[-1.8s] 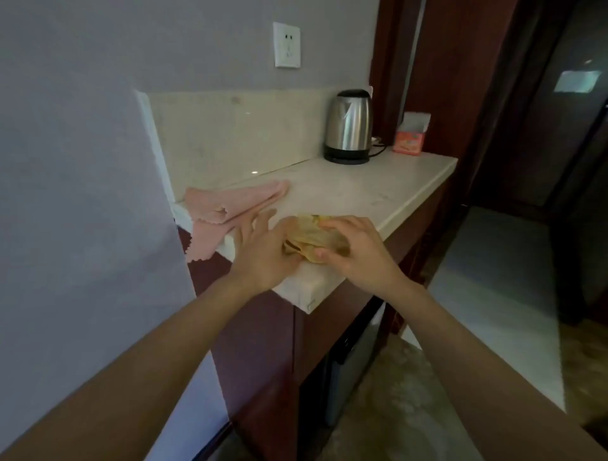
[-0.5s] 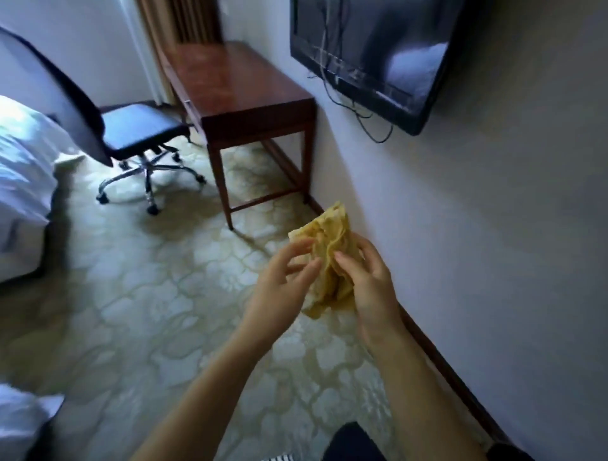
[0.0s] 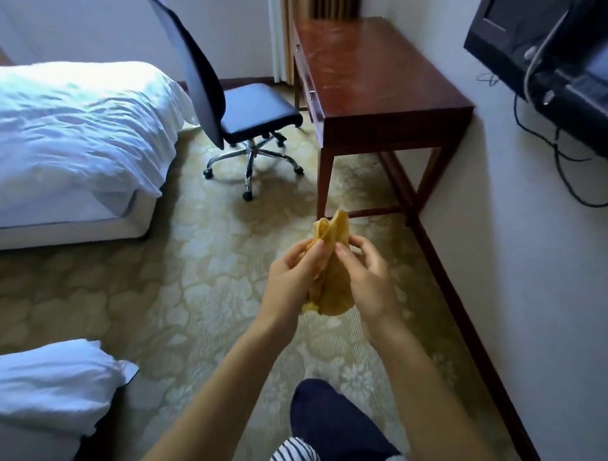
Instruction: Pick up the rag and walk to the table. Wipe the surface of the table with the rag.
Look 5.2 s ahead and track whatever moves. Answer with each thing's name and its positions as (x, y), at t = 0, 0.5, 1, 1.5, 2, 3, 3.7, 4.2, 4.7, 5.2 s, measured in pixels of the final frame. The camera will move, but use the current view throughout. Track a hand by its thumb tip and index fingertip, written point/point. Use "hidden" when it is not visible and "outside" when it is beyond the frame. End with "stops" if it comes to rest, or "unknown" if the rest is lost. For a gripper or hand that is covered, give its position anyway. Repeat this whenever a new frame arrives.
yellow rag: (331, 264) (305, 117) (320, 68) (341, 62) (339, 62) (351, 61) (369, 87) (353, 108) (358, 82) (329, 99)
left hand: (331, 244)/(336, 238) (303, 99)/(308, 99) (322, 64)/(322, 65) (338, 56)/(340, 60) (334, 57)/(332, 60) (355, 50)/(359, 67) (332, 101)/(323, 87) (327, 113)/(318, 92) (321, 109)/(307, 93) (311, 100)/(301, 91)
right hand: (338, 239)/(334, 232) (305, 98)/(301, 102) (323, 50)/(318, 57) (346, 52)/(339, 52) (346, 54)/(345, 50) (352, 45)/(351, 54) (360, 92)/(362, 83) (361, 120)/(348, 108) (350, 87)/(348, 79) (330, 107)/(319, 99)

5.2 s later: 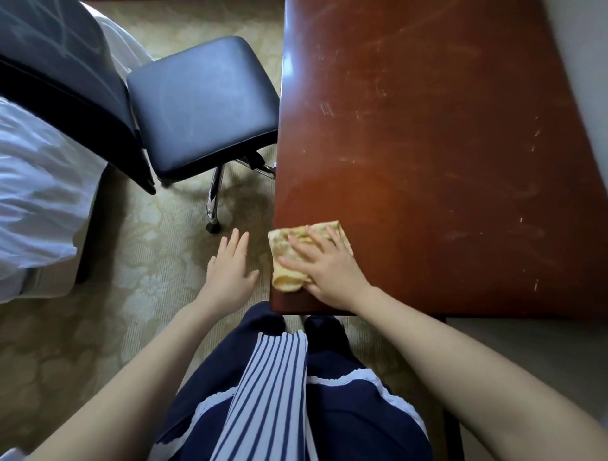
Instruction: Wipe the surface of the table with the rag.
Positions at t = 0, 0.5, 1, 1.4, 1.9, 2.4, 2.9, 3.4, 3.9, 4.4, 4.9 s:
yellow rag: (304, 253) (446, 271) (482, 231) (410, 277) (594, 291) (543, 239) (493, 289) outside (430, 243) (313, 224) (309, 139)
left hand: (257, 265)/(244, 227) (341, 291)/(339, 215) (344, 301)/(347, 219) (340, 300)/(345, 219) (344, 306)/(350, 223) (344, 305)/(348, 220) (345, 304)/(348, 220) (348, 304)/(352, 219) (337, 279)/(352, 226) (256, 212)/(264, 185) (230, 209)/(233, 186)
right hand: (300, 280)/(279, 256) (440, 289)/(435, 267) (446, 224)/(462, 204) (400, 300)/(399, 268) (566, 305)/(583, 276) (510, 229)/(530, 211) (484, 300)/(487, 277) (587, 263)/(607, 253) (402, 250)/(416, 227) (319, 242)/(301, 218) (306, 150)/(300, 129)

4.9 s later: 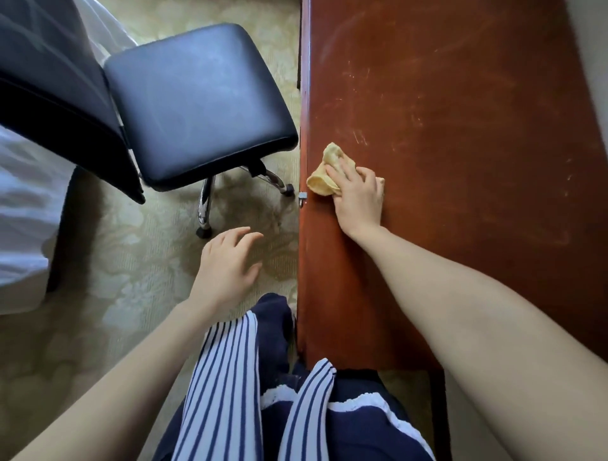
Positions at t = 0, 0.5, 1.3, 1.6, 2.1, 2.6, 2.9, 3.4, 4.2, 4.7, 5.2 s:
yellow rag: (338, 175) (350, 336) (409, 183) (369, 190) (431, 262) (580, 227) (527, 197) (457, 261) (591, 180) (482, 212) (595, 293)
left hand: (259, 261)/(259, 233) (306, 285)/(297, 254) (356, 291)/(318, 224) (354, 286)/(316, 222) (380, 264)/(350, 202) (415, 280)/(383, 206) (414, 281)/(382, 205) (412, 279)/(382, 204) (415, 280)/(384, 205) (413, 276)/(380, 201) (415, 281)/(381, 207)
right hand: (336, 187)/(327, 164) (363, 363)/(340, 354) (414, 196)/(398, 177) (357, 207)/(348, 179) (432, 281)/(415, 259) (569, 226)/(580, 206) (500, 185)/(518, 174) (442, 281)/(438, 256) (581, 172)/(583, 162) (462, 225)/(460, 204) (570, 287)/(588, 273)

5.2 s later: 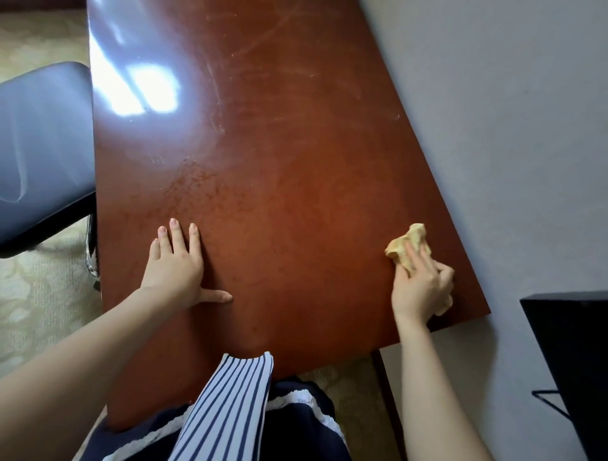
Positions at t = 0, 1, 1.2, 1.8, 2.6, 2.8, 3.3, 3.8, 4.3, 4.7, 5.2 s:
yellow rag: (417, 261) (256, 198) (267, 237) (289, 158) (138, 210) (139, 248) (127, 192) (149, 93) (125, 158) (134, 242) (167, 331)
left hand: (235, 293)/(187, 222) (235, 291)/(188, 217) (222, 281)/(195, 217) (149, 280)/(99, 211) (78, 249)/(83, 204) (62, 238)/(67, 196) (30, 196)/(36, 154) (29, 121)/(50, 90) (104, 124)/(140, 83) (129, 154)/(191, 118) (136, 159)/(198, 127)
right hand: (398, 261)/(408, 244) (235, 212)/(224, 193) (255, 262)/(240, 245) (282, 162)/(281, 146) (134, 236)/(108, 210) (143, 275)/(111, 256) (123, 208)/(100, 193) (134, 90)/(139, 67) (114, 172)/(109, 140) (109, 253)/(139, 230) (171, 313)/(190, 326)

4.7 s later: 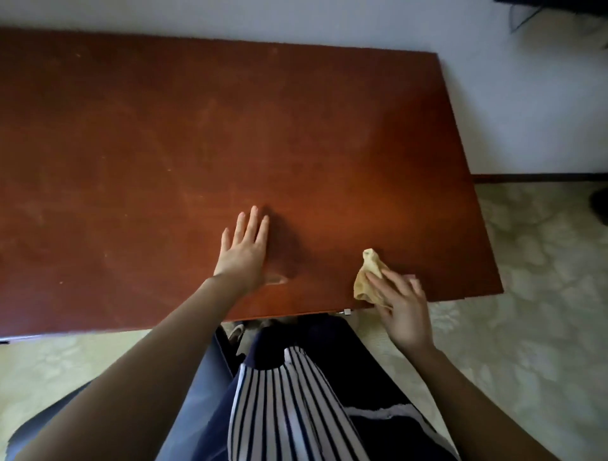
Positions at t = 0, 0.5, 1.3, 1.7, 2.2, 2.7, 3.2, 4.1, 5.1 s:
yellow rag: (376, 279) (452, 255) (343, 245) (388, 223) (354, 138) (341, 217) (376, 217) (354, 206) (320, 117)
left hand: (288, 278)/(262, 212) (288, 277)/(267, 213) (292, 276)/(264, 210) (297, 275)/(267, 203) (299, 273)/(271, 206) (302, 268)/(270, 208) (295, 265)/(271, 209) (314, 224)/(287, 168) (308, 182)/(280, 150)
right hand: (378, 305)/(369, 272) (438, 252)/(447, 241) (342, 261)/(326, 254) (396, 231)/(378, 230) (357, 148)/(347, 136) (340, 233)/(326, 229) (370, 191)/(364, 199) (355, 218)/(342, 206) (314, 132)/(304, 121)

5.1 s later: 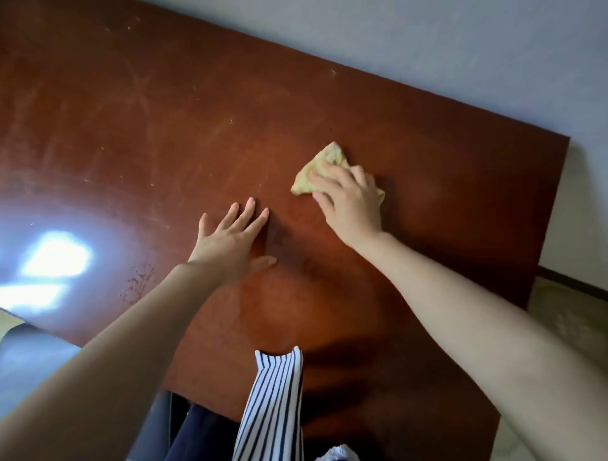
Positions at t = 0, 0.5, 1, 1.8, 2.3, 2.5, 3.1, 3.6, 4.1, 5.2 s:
yellow rag: (333, 177) (359, 278) (450, 131) (317, 159) (456, 122) (421, 97) (323, 188) (421, 138) (382, 130) (477, 130)
left hand: (278, 255)/(267, 202) (291, 237)/(279, 157) (294, 210)/(275, 123) stops
right hand: (317, 193)/(311, 176) (362, 288)/(343, 280) (440, 122)/(447, 106) (320, 171)/(302, 160) (451, 128)/(445, 109) (411, 100)/(408, 75) (323, 200)/(305, 190) (423, 154)/(408, 135) (373, 142)/(363, 122) (468, 127)/(467, 109)

